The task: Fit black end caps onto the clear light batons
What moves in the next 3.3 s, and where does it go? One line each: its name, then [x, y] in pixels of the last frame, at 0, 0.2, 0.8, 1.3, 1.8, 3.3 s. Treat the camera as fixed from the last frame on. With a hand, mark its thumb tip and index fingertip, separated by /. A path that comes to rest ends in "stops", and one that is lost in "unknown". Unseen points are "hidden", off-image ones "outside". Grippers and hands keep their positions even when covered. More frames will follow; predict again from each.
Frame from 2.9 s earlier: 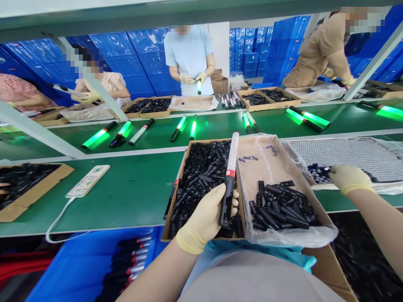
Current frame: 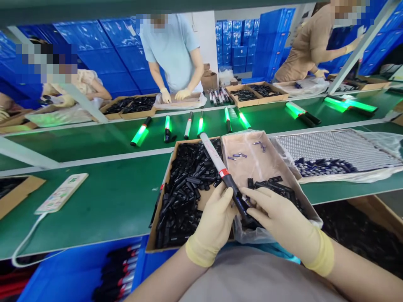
clear light baton with black handle: [225, 177] [224, 177] [222, 176] [205, 167] [215, 177] [221, 185]
small blue battery: [246, 200] [239, 200] [233, 203] [204, 188] [215, 200] hidden
left hand: [236, 186]/[237, 177] [233, 185]/[234, 175] [226, 182]/[226, 172] [204, 181]/[208, 168] [213, 186]/[221, 172] [228, 196]/[235, 186]
right hand: [251, 206]/[239, 197] [243, 204]/[240, 204] [230, 222]/[227, 197] [279, 170]/[269, 164] [293, 168]/[295, 164] [237, 226]/[228, 213]

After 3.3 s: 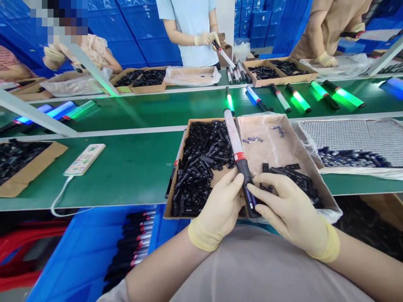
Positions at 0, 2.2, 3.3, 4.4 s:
clear light baton with black handle: [241, 162] [170, 188] [172, 177] [257, 86]
left hand: [248, 173]/[256, 164] [223, 179]/[234, 169] [233, 177]/[235, 173] unknown
right hand: [257, 202]/[247, 190] [234, 192]/[224, 188] [240, 186]/[238, 179] [250, 107]/[255, 104]

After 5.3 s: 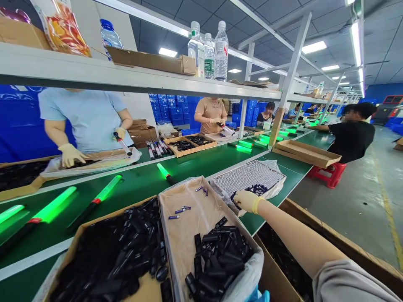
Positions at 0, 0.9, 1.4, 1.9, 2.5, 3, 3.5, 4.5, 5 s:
clear light baton with black handle: hidden hidden [144, 275] [135, 273] [160, 269] [165, 267] [160, 269] [154, 277] [170, 279]
small blue battery: hidden [232, 205] outside outside outside hidden hidden hidden hidden
small blue battery: hidden hidden hidden hidden hidden [205, 284] outside outside hidden
right hand: [234, 207]/[234, 202] [227, 197]/[229, 200] outside outside [249, 203]/[252, 203] [213, 271]/[210, 268] outside [242, 189]/[249, 193] outside

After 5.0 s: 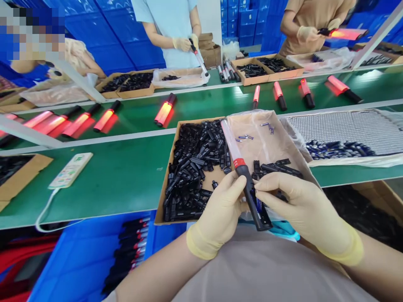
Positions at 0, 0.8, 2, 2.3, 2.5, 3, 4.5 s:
clear light baton with black handle: [241, 168] [158, 162] [199, 161] [170, 155] [177, 157] [194, 161] [186, 145]
small blue battery: [258, 200] [180, 186] [205, 197] [183, 187] [188, 189] [202, 195] hidden
black plastic cover cap: hidden hidden hidden hidden hidden [215, 194] [203, 185]
left hand: [247, 173]/[255, 171] [164, 168]/[172, 167] [198, 171]/[206, 167] [175, 165]/[181, 163] [178, 166]/[185, 164] [196, 170]/[205, 166] [199, 164]/[200, 153]
right hand: [256, 194]/[255, 197] [229, 163]/[227, 164] [224, 181]/[215, 177] [241, 175]/[243, 178] [215, 188]/[220, 187] [214, 187]/[210, 178] [199, 193]/[204, 164]

